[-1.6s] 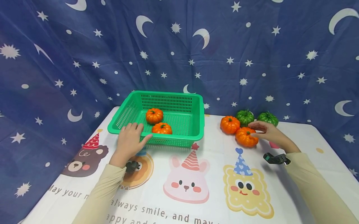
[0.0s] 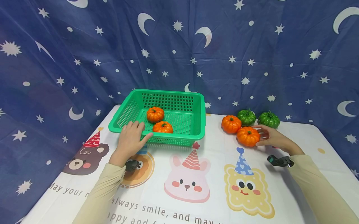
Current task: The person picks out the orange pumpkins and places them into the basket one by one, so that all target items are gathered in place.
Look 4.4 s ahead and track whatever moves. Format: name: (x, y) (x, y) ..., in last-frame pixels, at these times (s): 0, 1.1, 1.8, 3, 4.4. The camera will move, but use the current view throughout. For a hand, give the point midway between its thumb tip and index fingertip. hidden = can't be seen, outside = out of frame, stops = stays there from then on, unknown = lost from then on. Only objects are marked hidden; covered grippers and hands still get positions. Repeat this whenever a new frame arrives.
orange pumpkin: (248, 137) (248, 137) (250, 134) (244, 109) (211, 96)
right hand: (252, 136) (253, 136) (255, 132) (250, 109) (216, 94)

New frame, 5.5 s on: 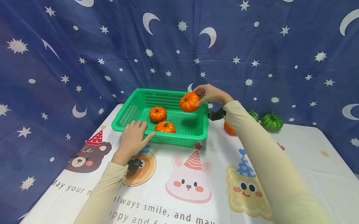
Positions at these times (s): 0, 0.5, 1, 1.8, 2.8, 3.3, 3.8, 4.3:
orange pumpkin: (190, 102) (181, 106) (176, 110) (174, 113) (168, 114) (167, 114) (169, 115) (169, 116)
right hand: (194, 99) (184, 104) (178, 107) (176, 110) (169, 111) (169, 112) (172, 113) (174, 115)

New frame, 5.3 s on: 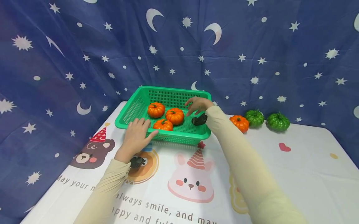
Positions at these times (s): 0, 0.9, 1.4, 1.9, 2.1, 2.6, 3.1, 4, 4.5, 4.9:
right hand: (185, 110) (188, 107) (195, 108) (203, 112) (210, 115) (230, 119) (242, 118) (242, 120) (241, 122) (241, 123)

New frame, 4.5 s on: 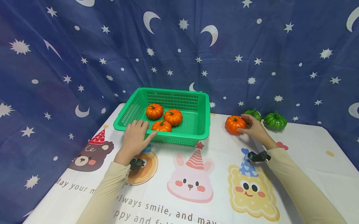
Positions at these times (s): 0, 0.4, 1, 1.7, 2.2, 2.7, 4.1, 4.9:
orange pumpkin: (235, 125) (234, 125) (234, 125) (234, 125) (234, 125) (233, 123) (223, 101) (195, 99)
right hand: (239, 122) (239, 123) (237, 124) (236, 124) (237, 124) (237, 122) (227, 101) (201, 97)

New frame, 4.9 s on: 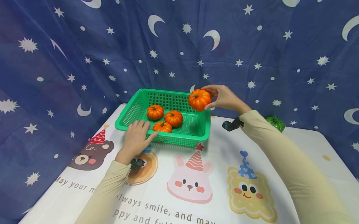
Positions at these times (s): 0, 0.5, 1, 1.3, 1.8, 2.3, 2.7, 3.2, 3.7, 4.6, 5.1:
orange pumpkin: (200, 100) (186, 107) (181, 115) (181, 119) (181, 118) (177, 115) (180, 120) (182, 123) (182, 123) (184, 126) (184, 126)
right hand: (202, 99) (188, 105) (183, 113) (183, 116) (182, 116) (179, 113) (181, 117) (183, 119) (185, 120) (186, 120) (189, 116)

